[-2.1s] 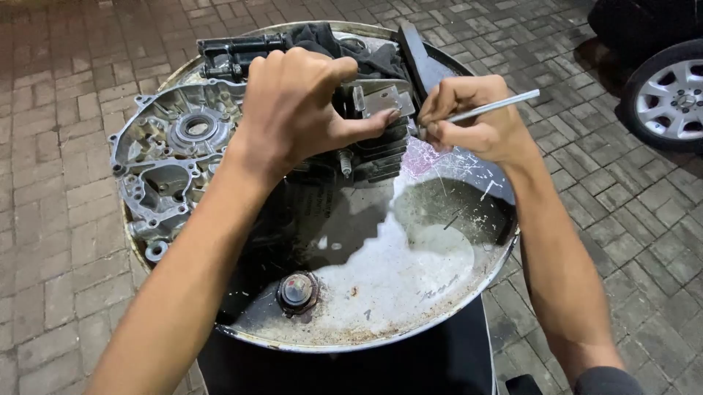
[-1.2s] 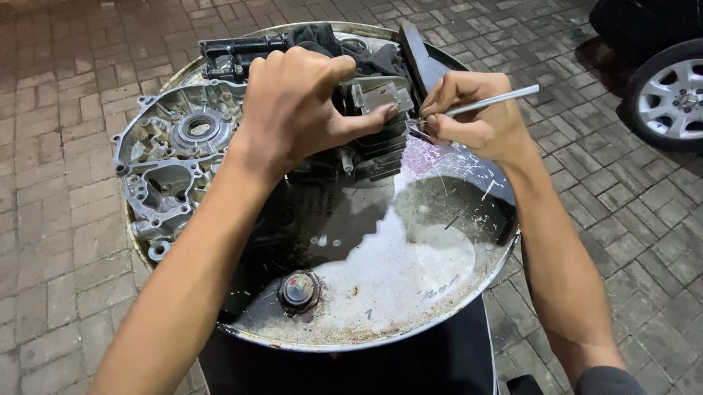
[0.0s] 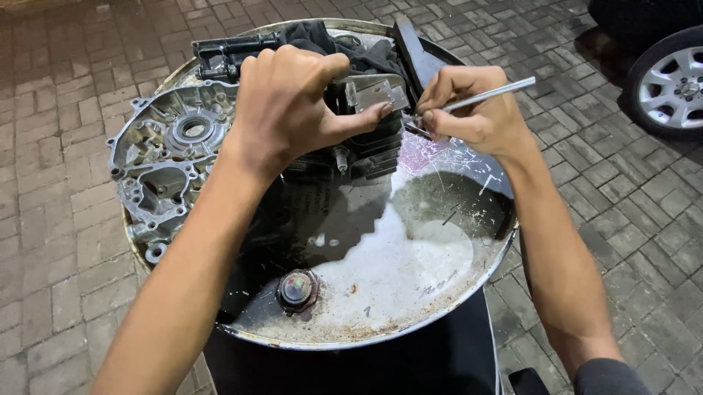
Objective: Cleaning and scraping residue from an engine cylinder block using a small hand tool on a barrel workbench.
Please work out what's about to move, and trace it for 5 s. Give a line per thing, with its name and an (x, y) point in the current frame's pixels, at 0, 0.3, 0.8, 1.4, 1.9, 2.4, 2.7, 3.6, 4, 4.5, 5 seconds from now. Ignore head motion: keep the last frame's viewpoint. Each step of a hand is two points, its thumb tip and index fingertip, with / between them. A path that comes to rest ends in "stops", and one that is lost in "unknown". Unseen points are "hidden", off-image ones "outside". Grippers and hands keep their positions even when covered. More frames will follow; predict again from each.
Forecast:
silver craft knife scraper: (470, 101) (469, 102) (469, 101) (468, 102) (471, 104) (468, 103) (472, 108) (468, 106) (491, 95) (497, 88) (496, 75)
left hand: (391, 113)/(323, 92) (390, 113)/(317, 96) (389, 111)/(335, 85) (387, 110)/(333, 89) (389, 119)/(339, 78) (389, 118)/(320, 96) (392, 120)/(322, 100) (392, 115)/(313, 99) (393, 123)/(320, 103) (391, 117)/(319, 109) (383, 105)/(323, 96)
right hand: (428, 115)/(439, 117) (430, 115)/(438, 119) (431, 115)/(441, 115) (431, 116)/(435, 118) (425, 120)/(438, 124) (429, 117)/(441, 121) (431, 123)/(442, 126) (420, 121)/(431, 124) (453, 100)/(459, 100) (459, 77)/(459, 80) (454, 59)/(460, 61)

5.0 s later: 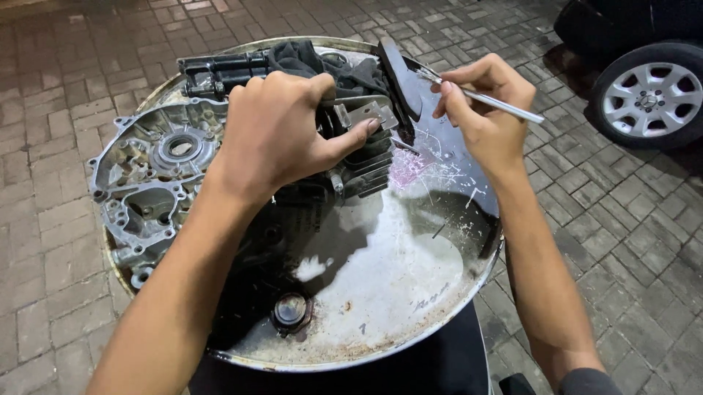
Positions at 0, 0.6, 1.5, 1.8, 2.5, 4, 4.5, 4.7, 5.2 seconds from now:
silver craft knife scraper: (480, 97) (453, 138) (468, 138) (471, 147) (469, 162) (471, 169) (473, 165) (475, 174) (480, 171)
left hand: (374, 125)/(315, 115) (378, 128)/(308, 119) (381, 145)/(313, 127) (379, 146)/(312, 131) (376, 143)/(311, 133) (385, 145)/(317, 131) (381, 144)/(317, 129) (384, 142)/(316, 129) (380, 138)/(310, 127)
right hand: (440, 81)/(446, 83) (403, 146)/(410, 146) (418, 148)/(437, 152) (434, 154)/(434, 160) (425, 161)/(437, 171) (432, 169)/(433, 177) (423, 158)/(437, 170) (430, 170)/(440, 183) (426, 163)/(436, 170)

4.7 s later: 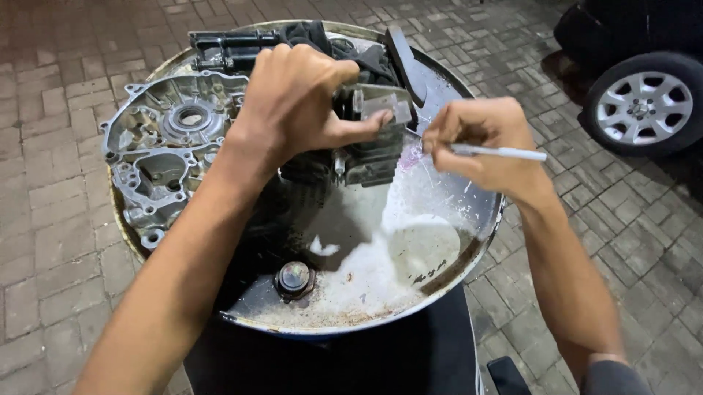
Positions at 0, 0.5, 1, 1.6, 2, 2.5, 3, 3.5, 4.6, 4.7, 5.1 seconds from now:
silver craft knife scraper: (479, 150) (484, 145) (473, 134) (473, 157) (473, 159) (478, 159) (488, 173) (482, 176) (486, 165) (489, 150) (487, 151)
left hand: (393, 117)/(328, 102) (389, 114)/(321, 99) (391, 118)/(325, 106) (386, 132)/(326, 111) (388, 132)/(325, 112) (387, 136)/(323, 110) (386, 135)/(325, 111) (383, 136)/(326, 108) (387, 146)/(336, 111) (388, 141)/(330, 110) (388, 139)/(337, 111)
right hand: (436, 146)/(445, 157) (433, 137)/(443, 144) (428, 131)/(439, 139) (424, 161)/(438, 166) (432, 161)/(440, 165) (430, 163)/(443, 170) (439, 186)/(449, 188) (437, 173)/(446, 166) (429, 161)/(445, 174) (432, 140)/(455, 155) (434, 140)/(460, 159)

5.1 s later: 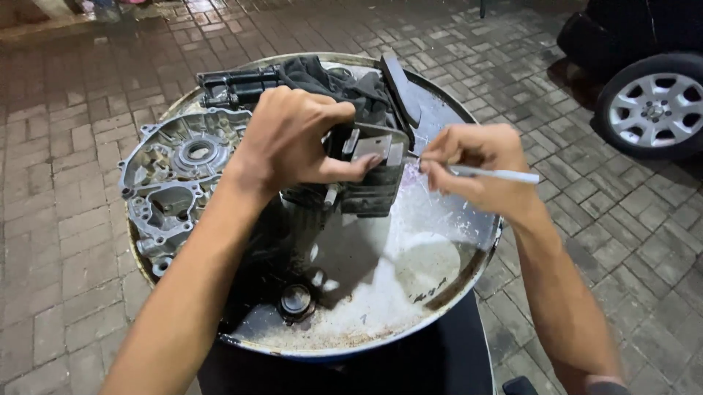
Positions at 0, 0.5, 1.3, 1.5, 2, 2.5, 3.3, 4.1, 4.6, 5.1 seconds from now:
silver craft knife scraper: (472, 171) (473, 179) (478, 200) (473, 199) (450, 209) (454, 198) (461, 186) (479, 189) (461, 191) (460, 185)
left hand: (378, 164)/(331, 140) (380, 164)/(320, 142) (380, 156)/(322, 138) (377, 151)/(326, 143) (384, 155)/(317, 139) stops
right hand: (422, 163)/(447, 180) (428, 169)/(445, 186) (438, 192)/(447, 190) (436, 195)/(445, 191) (405, 211)/(418, 211) (407, 201)/(417, 204) (419, 184)/(430, 194) (433, 197)/(430, 195) (416, 196)/(424, 199) (415, 193)/(425, 197)

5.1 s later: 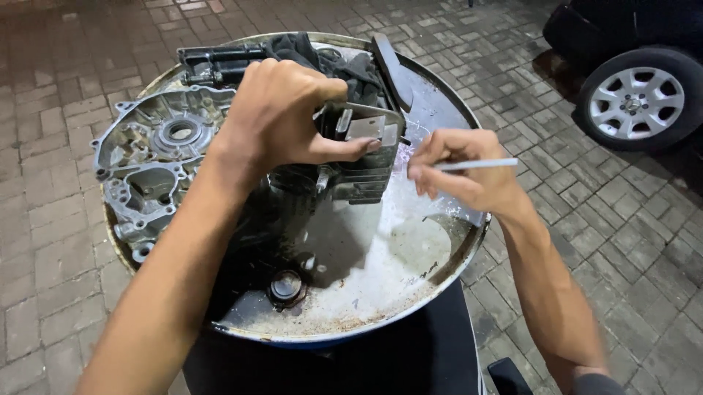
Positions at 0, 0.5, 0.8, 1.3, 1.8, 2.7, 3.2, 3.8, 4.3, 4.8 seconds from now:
silver craft knife scraper: (456, 166) (453, 159) (449, 186) (457, 161) (455, 144) (460, 169) (465, 162) (463, 175) (478, 190) (466, 184)
right hand: (409, 174)/(420, 178) (411, 162)/(416, 168) (403, 194)/(416, 196) (412, 171)/(418, 172) (409, 153)/(422, 157) (414, 172)/(424, 179) (419, 162)/(426, 169) (413, 181)/(438, 188) (428, 202)/(444, 204) (430, 174)/(433, 172)

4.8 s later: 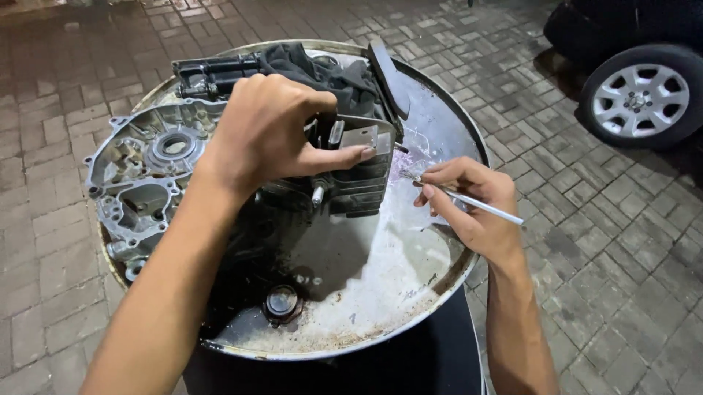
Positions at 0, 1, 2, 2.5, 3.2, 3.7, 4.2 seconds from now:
silver craft knife scraper: (461, 197) (452, 208) (447, 212) (442, 214) (435, 225) (437, 215) (440, 214)
right hand: (425, 188)/(428, 186) (408, 187)/(417, 202) (406, 193)/(422, 209) (402, 198)/(425, 214) (395, 214)/(417, 225) (398, 198)/(419, 212) (396, 209)/(407, 213)

